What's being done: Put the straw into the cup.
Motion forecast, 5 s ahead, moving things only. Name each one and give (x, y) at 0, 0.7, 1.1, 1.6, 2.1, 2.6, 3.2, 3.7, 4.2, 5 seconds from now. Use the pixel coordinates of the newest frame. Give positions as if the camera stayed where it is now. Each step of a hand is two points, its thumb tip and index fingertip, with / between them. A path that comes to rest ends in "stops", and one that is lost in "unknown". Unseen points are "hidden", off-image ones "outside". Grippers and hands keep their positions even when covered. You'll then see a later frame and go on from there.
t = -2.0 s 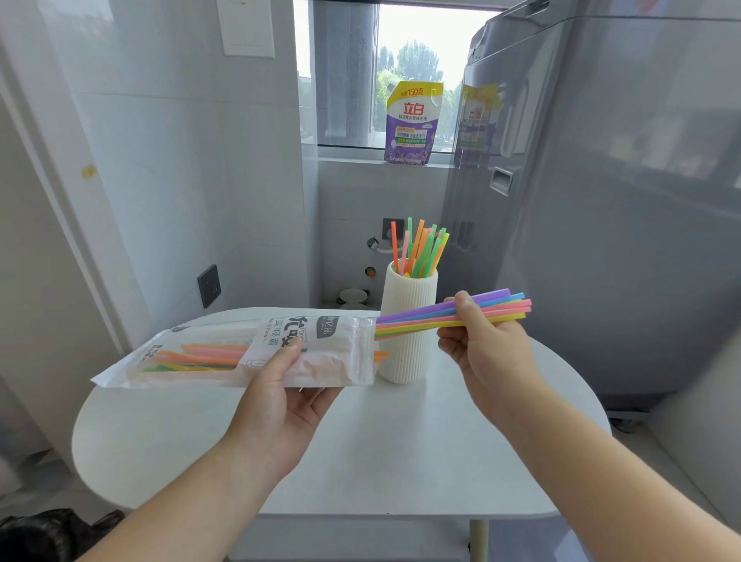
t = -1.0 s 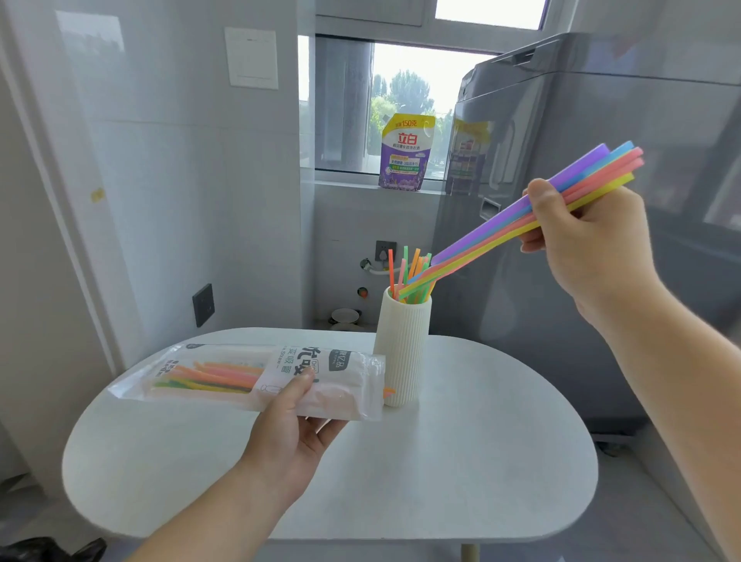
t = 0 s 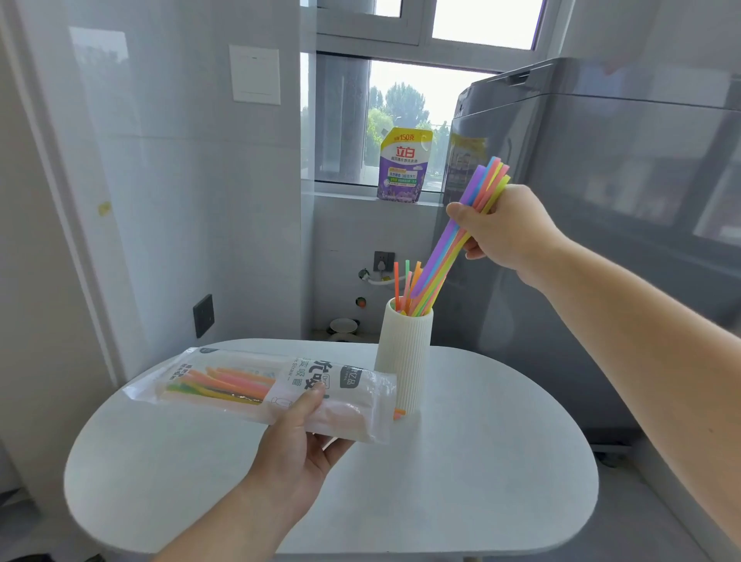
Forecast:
plastic straw wrapper: (266, 392) (267, 391) (269, 392) (258, 379) (257, 363) (246, 385) (251, 389) (261, 391) (270, 391) (262, 391)
bunch of purple, blue, pink and yellow straws: (455, 241) (412, 288) (409, 295) hidden hidden hidden hidden hidden hidden hidden
bunch of orange, green and pink straws: hidden hidden hidden hidden (318, 387) (338, 392) (367, 383) (386, 388) (404, 375) (402, 373)
left hand: (327, 387)/(326, 372) (326, 389)/(326, 373) (328, 391)/(329, 376) (327, 381)/(328, 367) (338, 385)/(334, 363) (317, 382)/(312, 366) (318, 383)/(314, 363) (324, 384)/(319, 365) (330, 383)/(328, 366) (322, 381)/(319, 365)
right hand: (451, 196)/(462, 210) (400, 257)/(427, 259) (423, 262)/(437, 259) (426, 363)/(408, 393) (413, 402)/(394, 433) (413, 392)/(407, 414) (436, 365)/(434, 389) (412, 375)/(398, 378) (428, 352)/(415, 361) (429, 354)/(419, 362)

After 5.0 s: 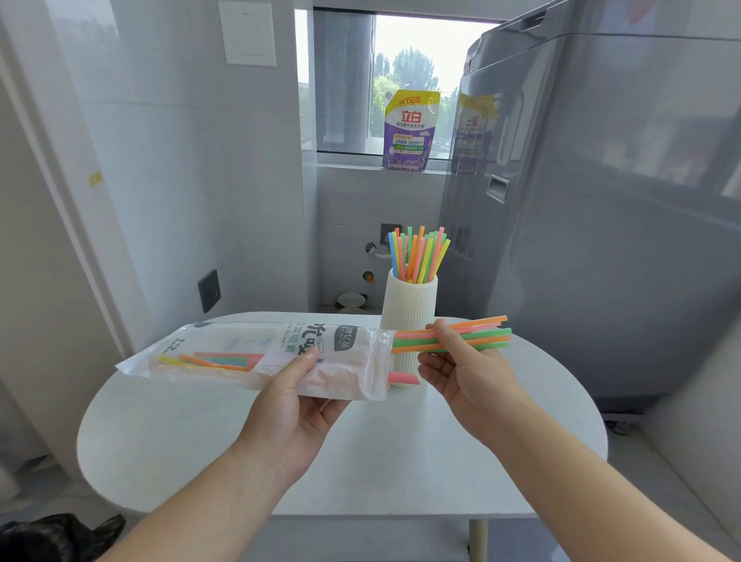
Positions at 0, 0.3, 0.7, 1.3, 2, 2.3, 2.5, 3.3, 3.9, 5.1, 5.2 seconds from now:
plastic straw wrapper: (262, 359) (257, 354) (241, 351) (252, 355) (255, 355) (260, 357) (261, 357) (265, 356) stops
bunch of orange, green and pink straws: (405, 341) (429, 325) (475, 296) (543, 224) (504, 185) (495, 190) (499, 189) (480, 186) (467, 187) (454, 186) (451, 186)
left hand: (322, 349)/(320, 333) (315, 345)/(314, 330) (301, 341)/(300, 330) (312, 347)/(313, 333) (314, 346)/(314, 332) (316, 349)/(314, 333) (318, 349)/(316, 332) (320, 349)/(317, 331) (322, 350)/(317, 332) stops
right hand: (432, 321)/(423, 330) (450, 301)/(440, 311) (494, 267)/(482, 278) (550, 189)/(550, 206) (509, 145)/(518, 160) (502, 151)/(515, 167) (507, 151)/(519, 167) (488, 146)/(498, 158) (465, 148)/(478, 158) (437, 153)/(453, 162) (435, 154)/(451, 163)

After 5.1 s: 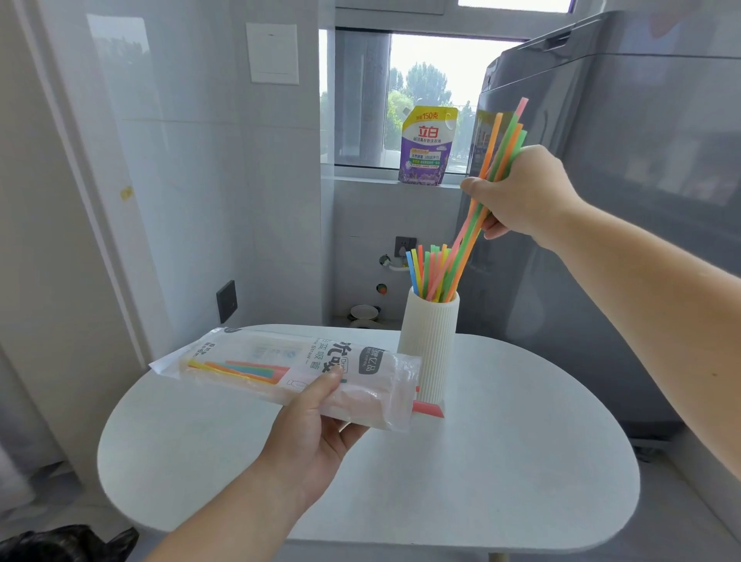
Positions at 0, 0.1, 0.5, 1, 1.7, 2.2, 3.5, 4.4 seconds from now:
plastic straw wrapper: (291, 373) (291, 373) (292, 372) (291, 372) (293, 373) (293, 374) (278, 346) (284, 371)
bunch of orange, green and pink straws: (482, 206) (479, 207) (464, 222) (455, 252) (444, 276) (441, 281) hidden hidden
bunch of red, green, blue and orange straws: hidden hidden hidden hidden hidden hidden (323, 383) (380, 379)
right hand: (465, 173)/(480, 181) (462, 174)/(479, 183) (445, 198)/(463, 212) (431, 230)/(457, 241) (433, 257)/(438, 208) (443, 241)/(451, 205) (417, 407)/(405, 423) (455, 368)/(452, 374)

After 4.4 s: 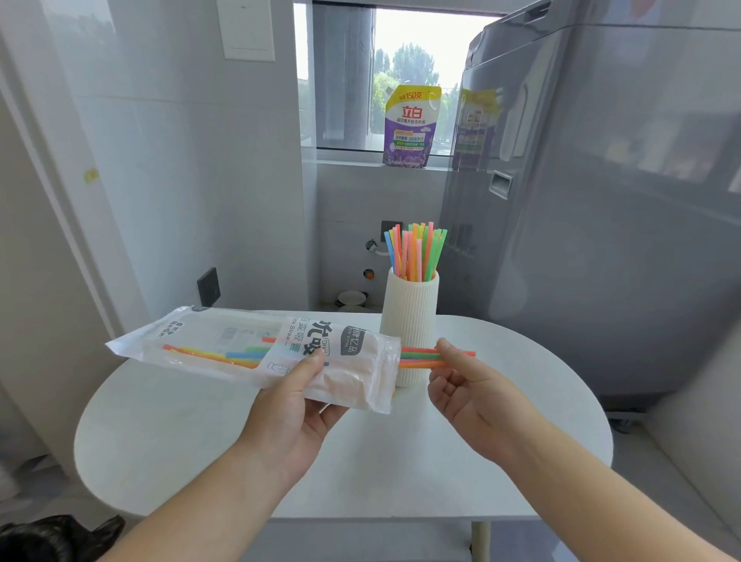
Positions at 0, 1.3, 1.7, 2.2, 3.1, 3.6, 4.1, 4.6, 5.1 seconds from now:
plastic straw wrapper: (262, 353) (252, 355) (245, 355) (250, 357) (256, 357) stops
bunch of red, green, blue and orange straws: (359, 358) (466, 299) (516, 249) (549, 199) (464, 191) (448, 197) (429, 228) (415, 230) (414, 237)
bunch of yellow and red straws: hidden (216, 368) (231, 371) (235, 370) (240, 365) stops
left hand: (328, 354)/(319, 332) (311, 343)/(313, 332) (308, 344)/(307, 331) (312, 345)/(311, 332) (316, 348)/(316, 330) stops
right hand: (433, 345)/(431, 351) (494, 268)/(488, 288) (558, 212)/(552, 233) (582, 145)/(577, 170) (465, 141)/(471, 161) (446, 152)/(451, 171) (412, 205)/(430, 220) (400, 218)/(417, 139) (405, 197)/(425, 140)

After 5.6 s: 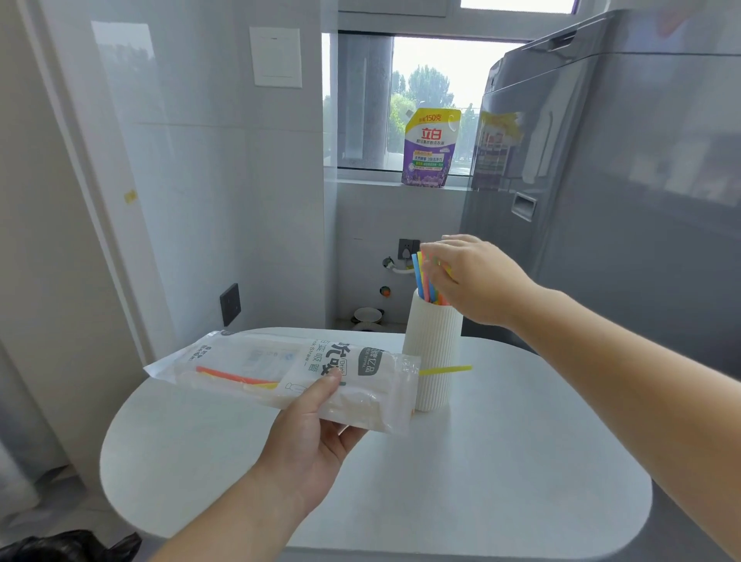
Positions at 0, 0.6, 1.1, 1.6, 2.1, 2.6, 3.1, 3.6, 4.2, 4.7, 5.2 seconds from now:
plastic straw wrapper: (288, 377) (303, 370) (323, 342) (303, 326) (316, 312) (273, 322) (300, 361) (309, 372) (269, 376) (291, 376) (303, 379)
bunch of yellow and red straws: (272, 385) (285, 377) (331, 380) (322, 375) (342, 383) (341, 395) (408, 388) (431, 389) (524, 328) (572, 222) (523, 226)
left hand: (344, 372)/(341, 355) (360, 376)/(362, 355) (401, 404)/(403, 368) (384, 394)/(383, 354) (391, 393)/(393, 350) (358, 372)/(355, 342) (353, 375)/(352, 358) (364, 383)/(363, 366) (326, 367)/(322, 353) (344, 377)/(341, 360) (354, 383)/(353, 368)
right hand: (436, 262)/(433, 262) (467, 354)/(445, 374) (447, 420)/(411, 425) (435, 414)/(406, 444) (416, 430)/(397, 455) (411, 431)/(403, 435) (472, 380)/(475, 383) (463, 373)/(445, 375) (558, 300)/(547, 311) (589, 193)/(579, 202) (527, 196)/(524, 206)

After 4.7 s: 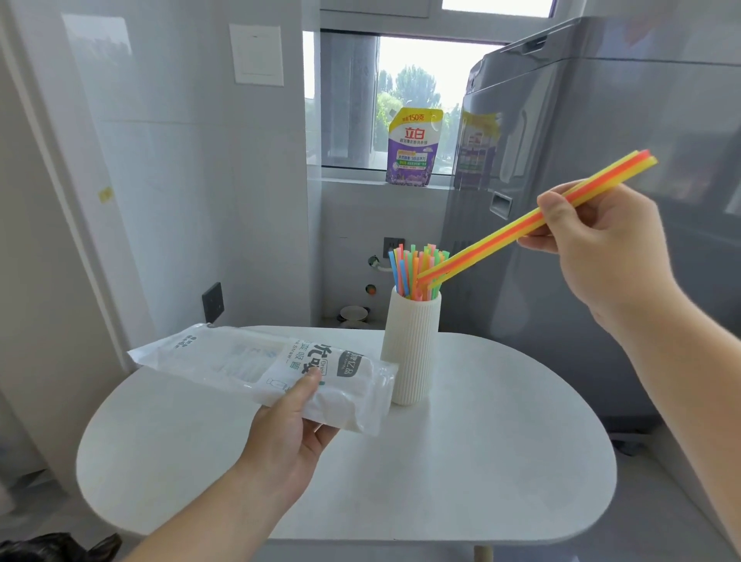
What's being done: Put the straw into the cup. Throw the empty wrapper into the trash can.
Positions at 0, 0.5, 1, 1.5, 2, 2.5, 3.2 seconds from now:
plastic straw wrapper: (270, 371) (282, 374) (284, 373) (286, 374) (288, 375) (271, 381) outside
bunch of yellow and red straws: (535, 219) (492, 223) (432, 246) (416, 273) (413, 278) hidden hidden
left hand: (322, 371)/(320, 355) (332, 376)/(332, 363) (333, 375)/(334, 361) (332, 376)/(334, 363) (333, 377)/(335, 364) (311, 387)/(322, 373) outside
right hand: (549, 191)/(540, 200) (495, 194)/(493, 204) (411, 232)/(428, 243) (404, 245)/(408, 216) (401, 257)/(411, 253) (400, 355)/(396, 377) (138, 559)/outside

